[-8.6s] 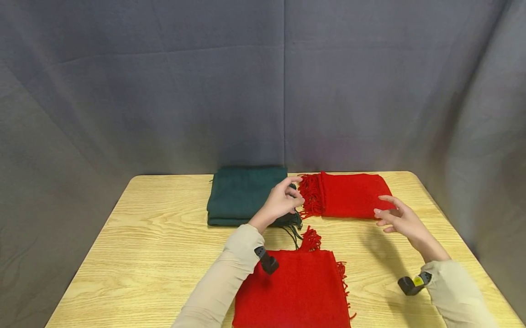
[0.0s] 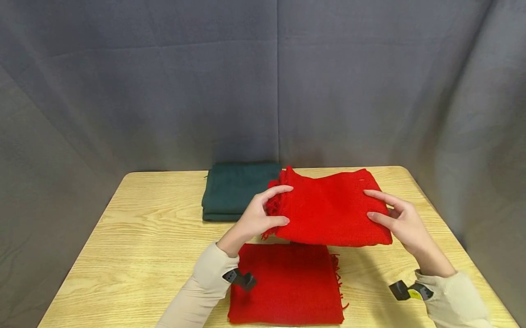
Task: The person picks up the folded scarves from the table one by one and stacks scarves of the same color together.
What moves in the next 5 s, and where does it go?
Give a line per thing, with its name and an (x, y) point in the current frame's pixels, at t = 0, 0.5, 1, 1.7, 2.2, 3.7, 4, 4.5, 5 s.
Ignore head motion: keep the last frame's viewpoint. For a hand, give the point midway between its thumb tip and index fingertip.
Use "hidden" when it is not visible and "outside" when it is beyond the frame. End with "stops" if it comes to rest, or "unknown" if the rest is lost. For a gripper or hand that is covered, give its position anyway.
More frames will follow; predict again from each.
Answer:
folded red fringed scarf: (330, 210) (314, 219) (297, 232) (288, 255) (286, 268) (283, 276) stops
left hand: (291, 201) (275, 213) (259, 227) (249, 249) (249, 262) (241, 264) (234, 258) (239, 256) (243, 254)
right hand: (361, 200) (348, 210) (335, 222) (323, 243) (320, 255) (327, 266) (331, 261) (328, 259) (326, 261)

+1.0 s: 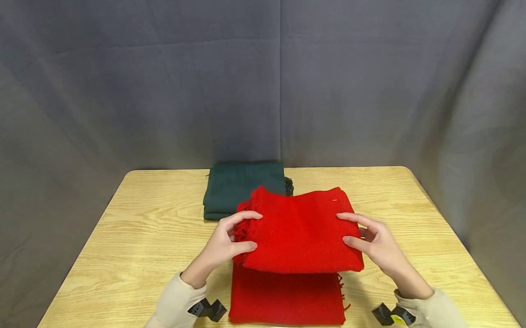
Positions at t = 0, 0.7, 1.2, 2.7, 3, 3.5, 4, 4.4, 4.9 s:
folded red fringed scarf: (299, 232) (290, 255) (287, 268) (284, 276) stops
folded red fringed scarf: (287, 295) (287, 295) (287, 295) (287, 295) (287, 295) (287, 295) (287, 295) (296, 311) (295, 309)
left hand: (261, 226) (250, 249) (250, 262) (242, 264) (236, 258) (240, 256) (244, 254) (249, 253) (253, 259)
right hand: (337, 223) (325, 243) (322, 256) (328, 266) (333, 262) (330, 260) (327, 261) (322, 261) (319, 262)

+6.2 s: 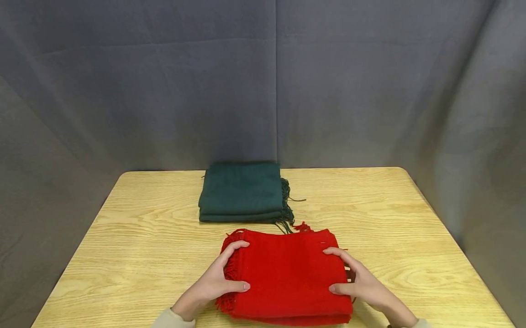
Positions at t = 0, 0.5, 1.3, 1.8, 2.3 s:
folded red fringed scarf: (286, 273) (294, 268) (311, 254) (321, 242) (329, 229)
folded red fringed scarf: (293, 321) (301, 316) (318, 299) (329, 287) (336, 271)
left hand: (254, 257) (259, 251) (274, 237) (285, 225) (294, 213)
right hand: (324, 262) (331, 257) (346, 245) (355, 235) (362, 222)

